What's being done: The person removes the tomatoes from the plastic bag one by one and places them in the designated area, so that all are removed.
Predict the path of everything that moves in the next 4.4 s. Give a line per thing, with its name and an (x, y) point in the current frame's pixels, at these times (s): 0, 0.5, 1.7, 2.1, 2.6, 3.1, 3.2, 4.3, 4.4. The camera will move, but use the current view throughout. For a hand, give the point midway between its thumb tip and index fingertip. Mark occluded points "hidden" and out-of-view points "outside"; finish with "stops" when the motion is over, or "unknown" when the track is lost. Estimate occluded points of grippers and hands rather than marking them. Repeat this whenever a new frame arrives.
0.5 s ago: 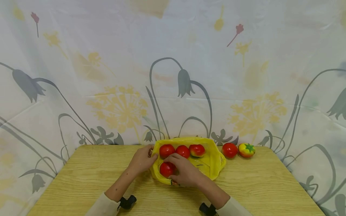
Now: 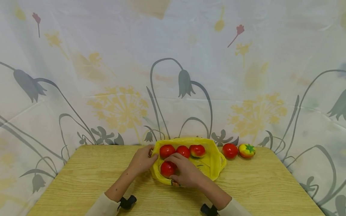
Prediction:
red toy tomato: (169, 169) (172, 167) (181, 159) (187, 154) (197, 147) (207, 141) (208, 141) (226, 135) (227, 135)
right hand: (168, 169) (172, 166) (181, 159) (187, 154) (195, 147) (206, 141) (207, 140) (226, 135) (227, 135)

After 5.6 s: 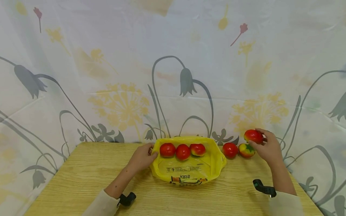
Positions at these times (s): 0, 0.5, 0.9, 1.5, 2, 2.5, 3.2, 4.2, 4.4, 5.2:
red toy tomato: (254, 137) (263, 140) (265, 144) (263, 149) stops
right hand: (252, 134) (261, 138) (264, 142) (263, 148) (261, 149) (262, 147) (255, 137) (232, 132) (227, 132) (211, 138)

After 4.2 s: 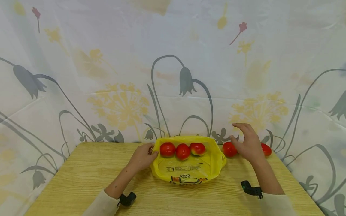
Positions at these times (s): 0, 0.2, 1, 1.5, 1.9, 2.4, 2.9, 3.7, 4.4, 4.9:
right hand: (232, 131) (227, 132) (211, 137) (201, 144) (198, 147) (196, 151) (196, 151) stops

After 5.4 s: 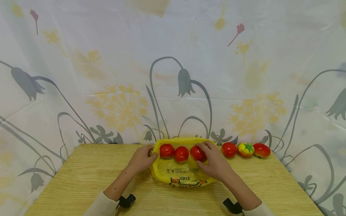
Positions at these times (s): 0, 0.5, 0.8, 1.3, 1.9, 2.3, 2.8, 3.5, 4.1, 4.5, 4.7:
red toy tomato: (198, 154) (205, 154) (210, 155) (219, 157) (229, 156) (235, 155) (237, 157) (235, 163) stops
right hand: (197, 153) (203, 154) (208, 155) (217, 156) (227, 155) (233, 153) (235, 155) (233, 162) stops

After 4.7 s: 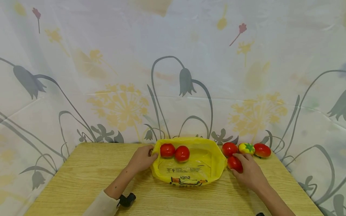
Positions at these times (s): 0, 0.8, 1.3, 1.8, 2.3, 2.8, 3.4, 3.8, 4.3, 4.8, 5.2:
right hand: (233, 162) (225, 157) (212, 155) (201, 155) (193, 155) (188, 155) (181, 153) stops

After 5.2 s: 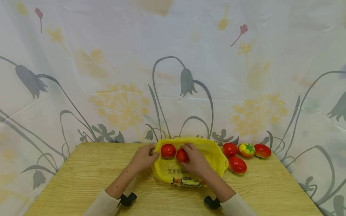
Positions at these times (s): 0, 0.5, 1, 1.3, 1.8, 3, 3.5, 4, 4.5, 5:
red toy tomato: (183, 155) (185, 156) (189, 158) (193, 158) (199, 158) (220, 158) (228, 157) (236, 158) (244, 157) (251, 157)
right hand: (182, 155) (184, 154) (187, 157) (191, 157) (198, 158) (218, 157) (228, 156) (234, 156) (243, 155) (249, 154)

